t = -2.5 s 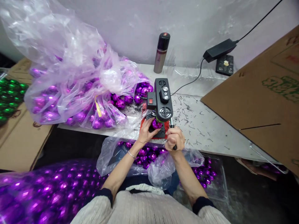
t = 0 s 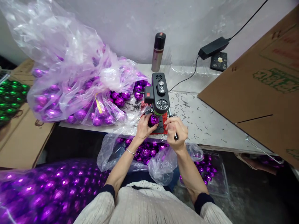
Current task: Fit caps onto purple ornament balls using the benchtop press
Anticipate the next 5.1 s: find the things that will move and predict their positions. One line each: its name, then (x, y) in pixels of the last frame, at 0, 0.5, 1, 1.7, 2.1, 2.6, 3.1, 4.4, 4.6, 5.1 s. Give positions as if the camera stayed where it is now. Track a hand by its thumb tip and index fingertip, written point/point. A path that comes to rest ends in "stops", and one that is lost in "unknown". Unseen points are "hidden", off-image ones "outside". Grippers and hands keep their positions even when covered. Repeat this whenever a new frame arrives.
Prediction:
purple ornament ball: hidden hidden hidden (119, 102) (118, 101) (144, 117) (153, 121) (155, 119) (155, 120) hidden
left hand: (157, 124)/(153, 114) (159, 125)/(153, 114) (159, 125)/(153, 114) (144, 133)/(142, 122) (126, 102)/(122, 96) (147, 119)/(143, 111) (157, 127)/(152, 116) (159, 125)/(155, 114) (158, 125)/(155, 115) (141, 115)/(137, 108)
right hand: (170, 125)/(166, 131) (169, 127)/(164, 132) (168, 131)/(163, 133) (170, 125)/(165, 132) (170, 126)/(165, 132) (170, 125)/(165, 131) (170, 126)/(164, 131) (167, 131)/(162, 133) (171, 126)/(165, 132) (170, 127)/(165, 132)

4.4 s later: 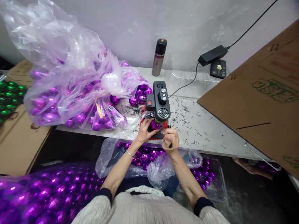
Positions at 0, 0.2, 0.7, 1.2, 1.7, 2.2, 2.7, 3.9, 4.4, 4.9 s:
black press lever handle: (170, 140) (175, 140) (175, 140) (177, 140) (181, 137) (180, 138) (175, 140) (182, 136) (178, 140) (176, 140)
purple ornament ball: (133, 101) (133, 101) (133, 101) (137, 106) (148, 122) (154, 124) (156, 125) (152, 127) hidden hidden
left hand: (159, 130)/(155, 119) (158, 131)/(155, 120) (141, 120)/(138, 113) (141, 107)/(136, 103) (150, 125)/(146, 119) (157, 130)/(151, 119) (159, 131)/(154, 120) (155, 133)/(149, 121) (150, 157)/(152, 148) (146, 125)/(148, 121)
right hand: (168, 138)/(163, 140) (172, 134)/(167, 139) (172, 134)/(166, 139) (173, 133)/(167, 140) (175, 129)/(168, 136) (174, 130)/(168, 137) (171, 135)/(166, 139) (176, 128)/(170, 136) (173, 132)/(167, 139) (172, 132)/(167, 139)

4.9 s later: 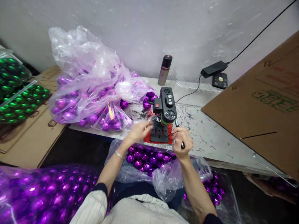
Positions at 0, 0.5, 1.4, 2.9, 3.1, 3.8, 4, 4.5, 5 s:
purple ornament ball: (147, 105) (146, 106) (154, 126) (162, 127) (162, 128) hidden hidden hidden hidden
purple ornament ball: hidden hidden hidden hidden hidden hidden hidden (131, 105) (151, 127)
left hand: (151, 128)/(154, 125) (150, 104)/(148, 104) (155, 126)/(150, 121) (164, 135)/(159, 123) (164, 135)/(159, 123) (156, 161)/(154, 146) (137, 118)/(136, 111) (134, 106)/(132, 105) (152, 127)/(150, 122)
right hand: (177, 134)/(172, 140) (177, 134)/(172, 141) (181, 129)/(175, 137) (175, 139)/(170, 141) (174, 139)/(169, 141) (179, 133)/(173, 140) stops

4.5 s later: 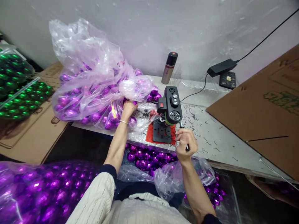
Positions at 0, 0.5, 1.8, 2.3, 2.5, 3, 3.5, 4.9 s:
black press lever handle: (186, 142) (188, 141) (182, 143) (178, 144) (187, 141) stops
purple ornament ball: (133, 104) (154, 126) (163, 129) (163, 130) (162, 129) hidden hidden hidden
purple ornament ball: hidden (137, 105) (137, 105) (137, 105) (137, 105) (137, 106) (142, 108) (159, 127)
left hand: (137, 105)/(134, 103) (155, 126)/(152, 121) (167, 135)/(161, 124) (167, 134)/(161, 124) (166, 136)/(160, 125) (144, 112)/(139, 107) (144, 112)/(141, 104) (162, 131)/(156, 121)
right hand: (182, 135)/(176, 142) (184, 134)/(177, 140) (180, 140)/(174, 142) (178, 141)/(172, 143) (183, 135)/(177, 141) stops

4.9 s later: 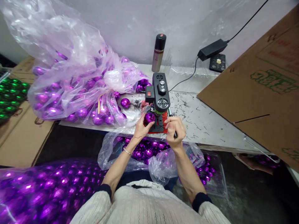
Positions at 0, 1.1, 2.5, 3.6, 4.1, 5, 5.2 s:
purple ornament ball: (125, 103) (125, 103) (124, 105) (154, 118) (155, 118) (154, 120) (151, 133)
left hand: (154, 121)/(148, 112) (160, 125)/(154, 113) (133, 106)/(127, 100) (158, 122)/(153, 113) (159, 123)/(154, 113) (158, 125)/(153, 115) (154, 139)/(149, 125)

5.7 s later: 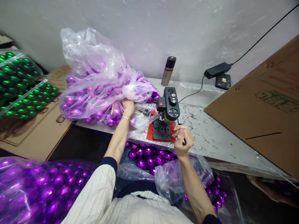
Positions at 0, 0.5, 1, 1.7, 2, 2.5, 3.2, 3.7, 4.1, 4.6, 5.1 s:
black press lever handle: (183, 138) (183, 138) (186, 136) (184, 137) (181, 139) (181, 139) (189, 133) (186, 136) (186, 136) (186, 134) (187, 132)
purple ornament ball: hidden (136, 104) (155, 124) (163, 127) (163, 127) (164, 127) (154, 139) hidden hidden hidden hidden
left hand: (130, 104)/(129, 102) (138, 109)/(136, 103) (158, 125)/(155, 122) (166, 132)/(161, 122) (166, 133)/(162, 123) (166, 132)/(162, 123) (158, 145)/(154, 133) (152, 152)/(154, 147) unknown
right hand: (180, 131)/(174, 137) (180, 131)/(174, 137) (182, 129)/(176, 135) (180, 131)/(174, 135) (178, 135)/(172, 137) (178, 136)/(172, 139) (187, 123)/(180, 134) (184, 128)/(177, 136) (183, 129)/(177, 136) (175, 130)/(178, 125) (179, 135)/(193, 124)

